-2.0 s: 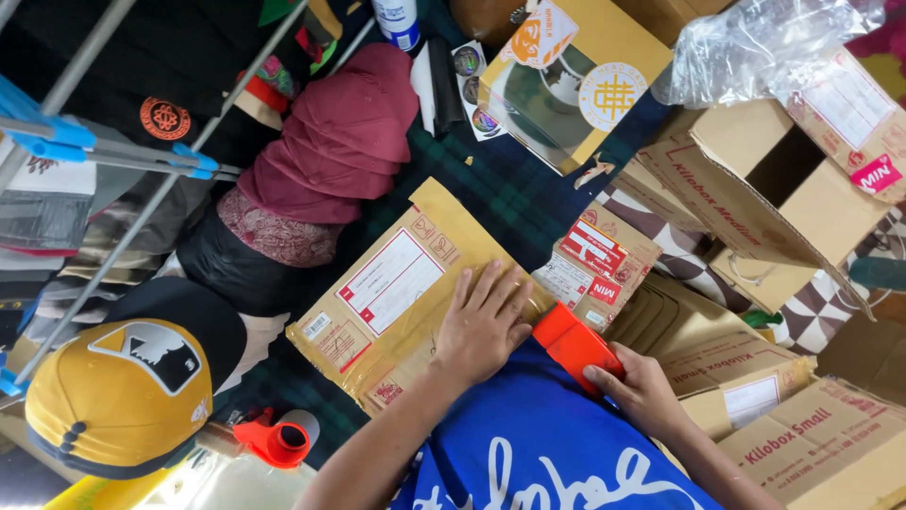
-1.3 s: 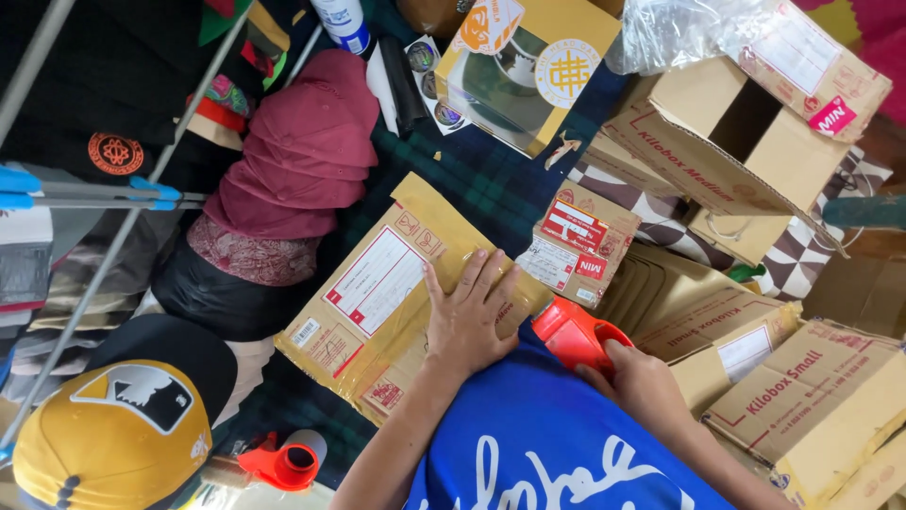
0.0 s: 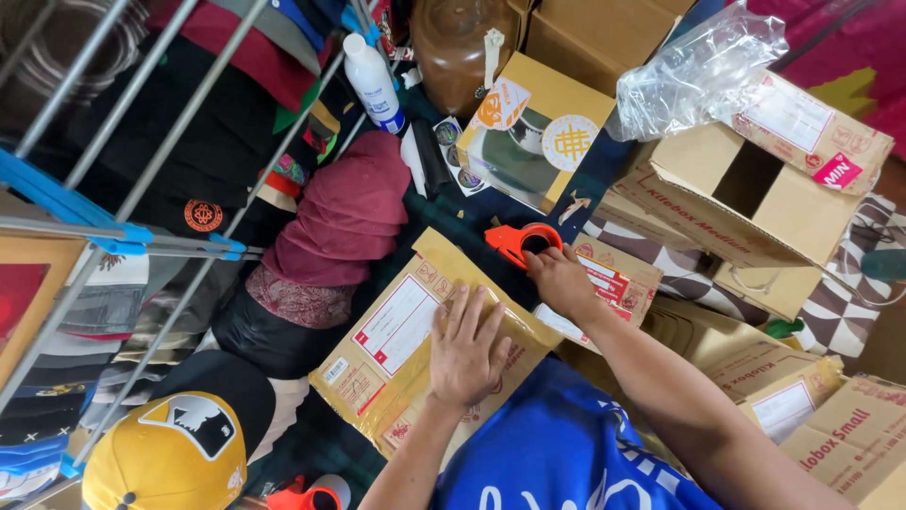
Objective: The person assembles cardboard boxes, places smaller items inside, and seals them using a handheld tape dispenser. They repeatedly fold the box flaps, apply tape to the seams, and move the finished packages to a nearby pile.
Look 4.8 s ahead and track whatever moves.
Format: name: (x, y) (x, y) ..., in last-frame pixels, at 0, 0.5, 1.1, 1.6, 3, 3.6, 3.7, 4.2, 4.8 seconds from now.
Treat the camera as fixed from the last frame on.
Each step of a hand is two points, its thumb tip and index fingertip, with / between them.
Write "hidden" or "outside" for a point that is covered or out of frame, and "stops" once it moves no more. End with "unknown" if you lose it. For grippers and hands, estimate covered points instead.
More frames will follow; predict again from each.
LBC cardboard box with white shipping label: (429, 344) (427, 352) (434, 360) (424, 359) (409, 393) (359, 388) (395, 375) (424, 367) (424, 367)
red tape dispenser with brown tape: (524, 244) (528, 243) (528, 243) (528, 243) (528, 243) (528, 243) (528, 243) (525, 237) (514, 259)
left hand: (508, 338)/(504, 305) (443, 242)/(436, 246) (418, 272)/(400, 256) (429, 417)/(381, 410) (387, 432)/(345, 436) (425, 271)/(389, 253) (475, 289)/(455, 282) (487, 347)/(443, 312) (460, 293)/(439, 281)
right hand: (528, 270)/(531, 260) (482, 321)/(475, 277) (519, 334)/(512, 294) (512, 327)/(502, 284) (463, 353)/(456, 293) (483, 500)/(449, 474) (490, 496)/(464, 477) (520, 269)/(527, 235) (526, 275)/(512, 225)

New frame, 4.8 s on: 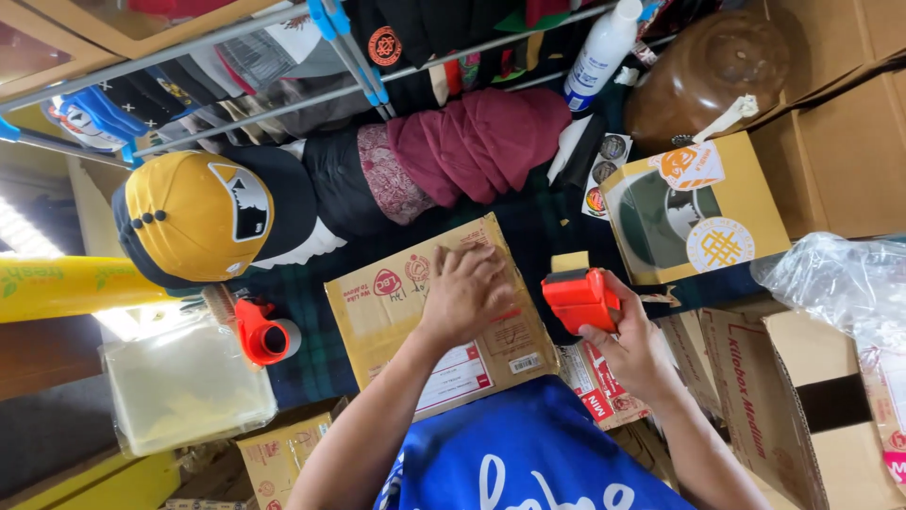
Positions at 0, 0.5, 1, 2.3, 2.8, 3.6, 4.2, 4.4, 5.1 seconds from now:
red tape dispenser with brown tape: (582, 300) (540, 311) (594, 410) (577, 422) (590, 429) (599, 297) stops
left hand: (516, 288)/(503, 262) (524, 261)/(523, 259) (495, 203)/(493, 200) (509, 219)/(492, 188) (508, 217)/(487, 188) (513, 257)/(516, 229) (512, 223)/(488, 223) (501, 213)/(488, 222) (386, 333)/(326, 307)
right hand: (580, 321)/(603, 272) (547, 334)/(565, 285) (597, 436)/(619, 389) (574, 450)/(600, 407) (578, 440)/(590, 410) (529, 279)/(521, 253) (538, 353)/(541, 321) (539, 348)/(539, 315) (472, 291)/(511, 232)

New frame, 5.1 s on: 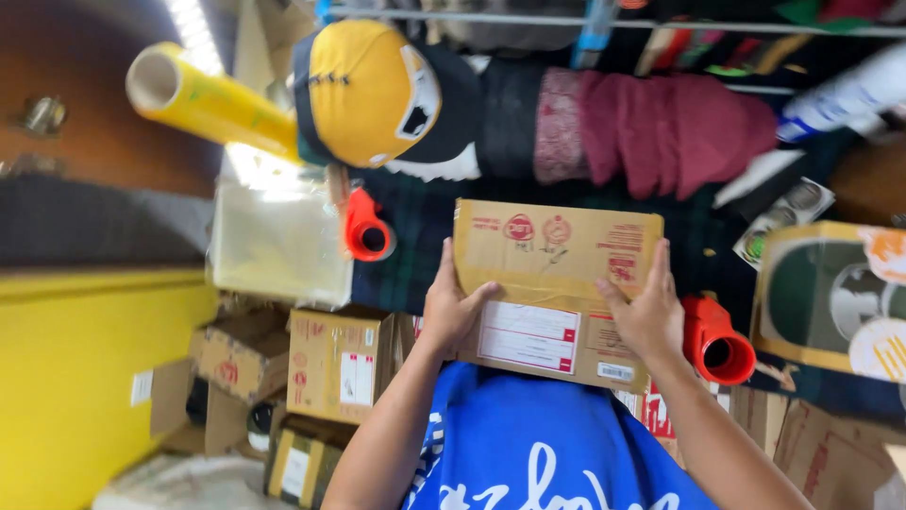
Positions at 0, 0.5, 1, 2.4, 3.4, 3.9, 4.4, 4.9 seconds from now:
LBC cardboard box with white shipping label: (555, 290) (530, 295) (396, 286) (259, 394) hidden hidden hidden hidden
left hand: (497, 284)/(446, 234) (490, 278)/(471, 239) (323, 324)/(329, 282) (316, 422)/(283, 420) (426, 314)/(438, 282) (488, 311)/(497, 288) (560, 380)/(575, 369) outside
right hand: (598, 282)/(664, 240) (598, 295)/(661, 259) (491, 319)/(523, 246) (353, 386)/(334, 358) (502, 390)/(521, 362) (558, 420)/(563, 405) (604, 468)/(635, 457) outside

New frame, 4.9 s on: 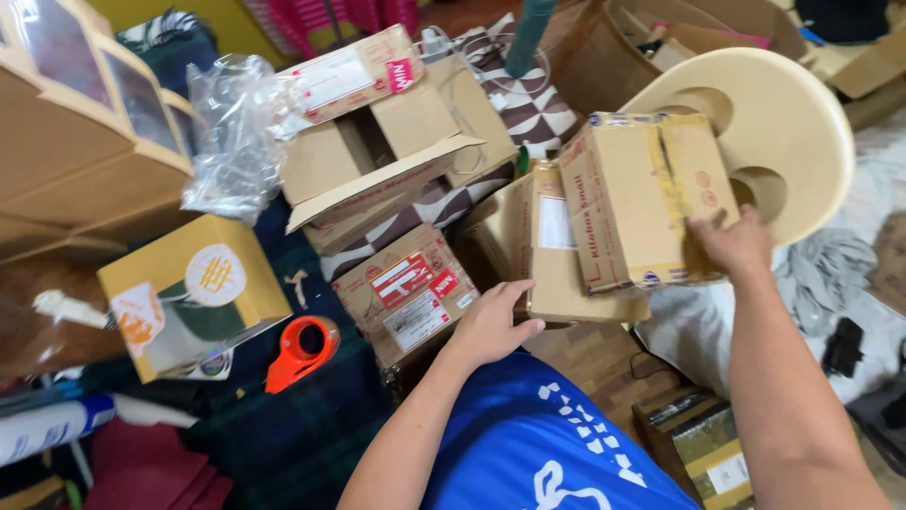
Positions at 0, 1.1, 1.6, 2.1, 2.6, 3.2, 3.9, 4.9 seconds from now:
Kilobox Small cardboard box with old tape: (651, 201) (375, 194) outside outside outside outside outside outside
left hand: (539, 323)/(532, 282) (392, 367)/(308, 343) outside outside outside outside outside outside
right hand: (690, 225)/(742, 209) (491, 284)/(525, 200) outside/(282, 448) outside outside/(308, 493) outside/(316, 506) outside outside/(420, 508)

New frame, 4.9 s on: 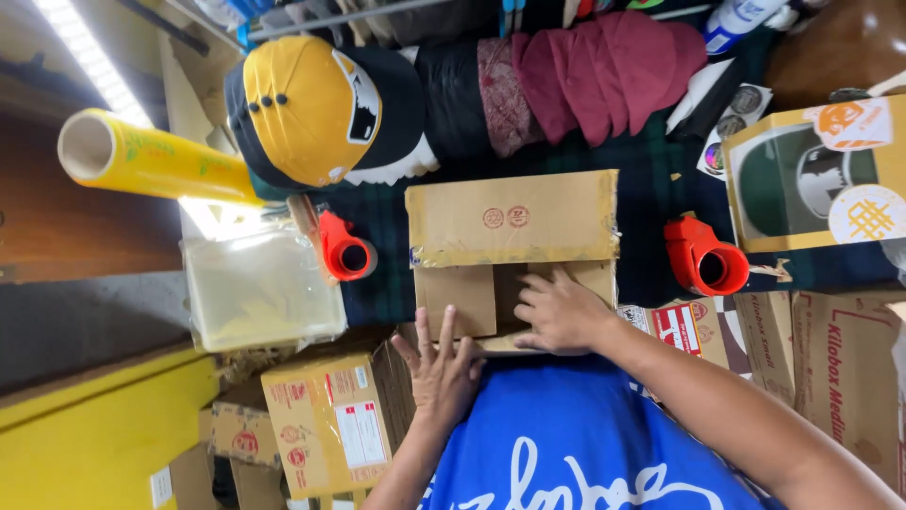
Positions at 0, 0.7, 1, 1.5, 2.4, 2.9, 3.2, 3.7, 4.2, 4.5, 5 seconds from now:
Kilobox Small cardboard box with old tape: (512, 266) (512, 239) (499, 233) (475, 243) (475, 243) (475, 243) (459, 237) (511, 239) (511, 239) (503, 235) (507, 249)
yellow window box holding a green cap: (821, 177) (821, 177) (821, 177) (821, 177) (863, 185) (893, 233) (599, 318) (512, 237) stops
left hand: (484, 363)/(467, 347) (384, 296)/(394, 292) (367, 301)/(356, 280) (410, 308)/(398, 303) (853, 166)/(814, 116) (868, 416)/(807, 318) (444, 256)/(438, 252) (389, 177)/(407, 154) (403, 224)/(407, 174) (407, 181)/(404, 123) (452, 237)/(451, 166)
right hand: (514, 341)/(528, 316) (644, 315)/(639, 295) (595, 289)/(639, 238) (845, 263)/(836, 249) (885, 243)/(844, 243) (893, 396)/outside (717, 342)/(669, 254) (562, 247)/(566, 225) (553, 268)/(573, 223) (616, 271)/(656, 214) (613, 306)/(601, 272)

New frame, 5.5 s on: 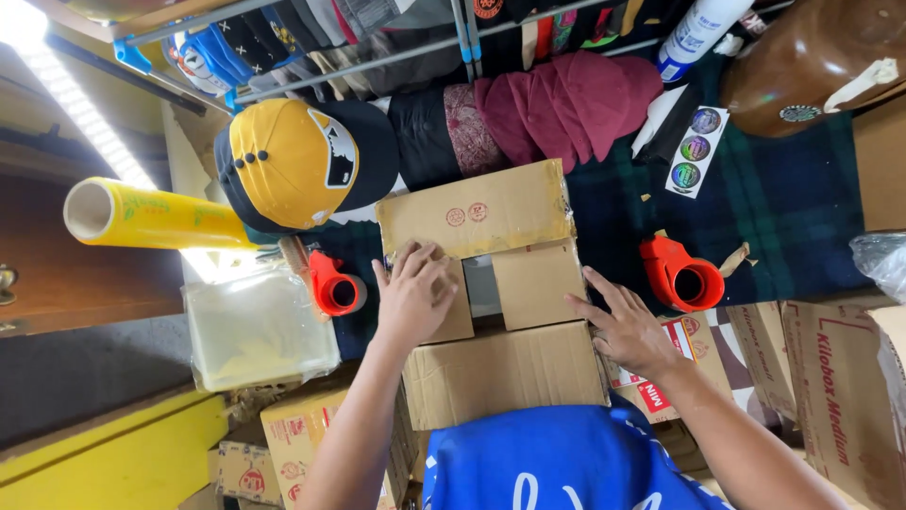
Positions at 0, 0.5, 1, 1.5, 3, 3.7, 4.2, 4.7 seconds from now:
red tape dispenser with brown tape: (682, 275) (682, 275) (682, 275) (682, 275) (710, 250) (616, 183) (593, 204) (532, 277)
Kilobox Small cardboard box with old tape: (488, 283) (480, 254) (479, 255) (543, 296) (530, 271) (530, 275) (531, 274) (540, 275)
left hand: (452, 291)/(448, 265) (393, 257)/(402, 239) (418, 290)/(408, 263) (474, 273)/(477, 247) (518, 237)/(490, 202) (513, 231)/(484, 201) (509, 265)/(500, 209) (502, 255)/(498, 214)
right hand: (594, 337)/(568, 299) (562, 292)/(582, 286) (550, 275)/(557, 218) (575, 359)/(625, 327) (700, 273)/(715, 278) (617, 204)/(604, 182) (598, 219)/(587, 212) (535, 292)/(538, 293)

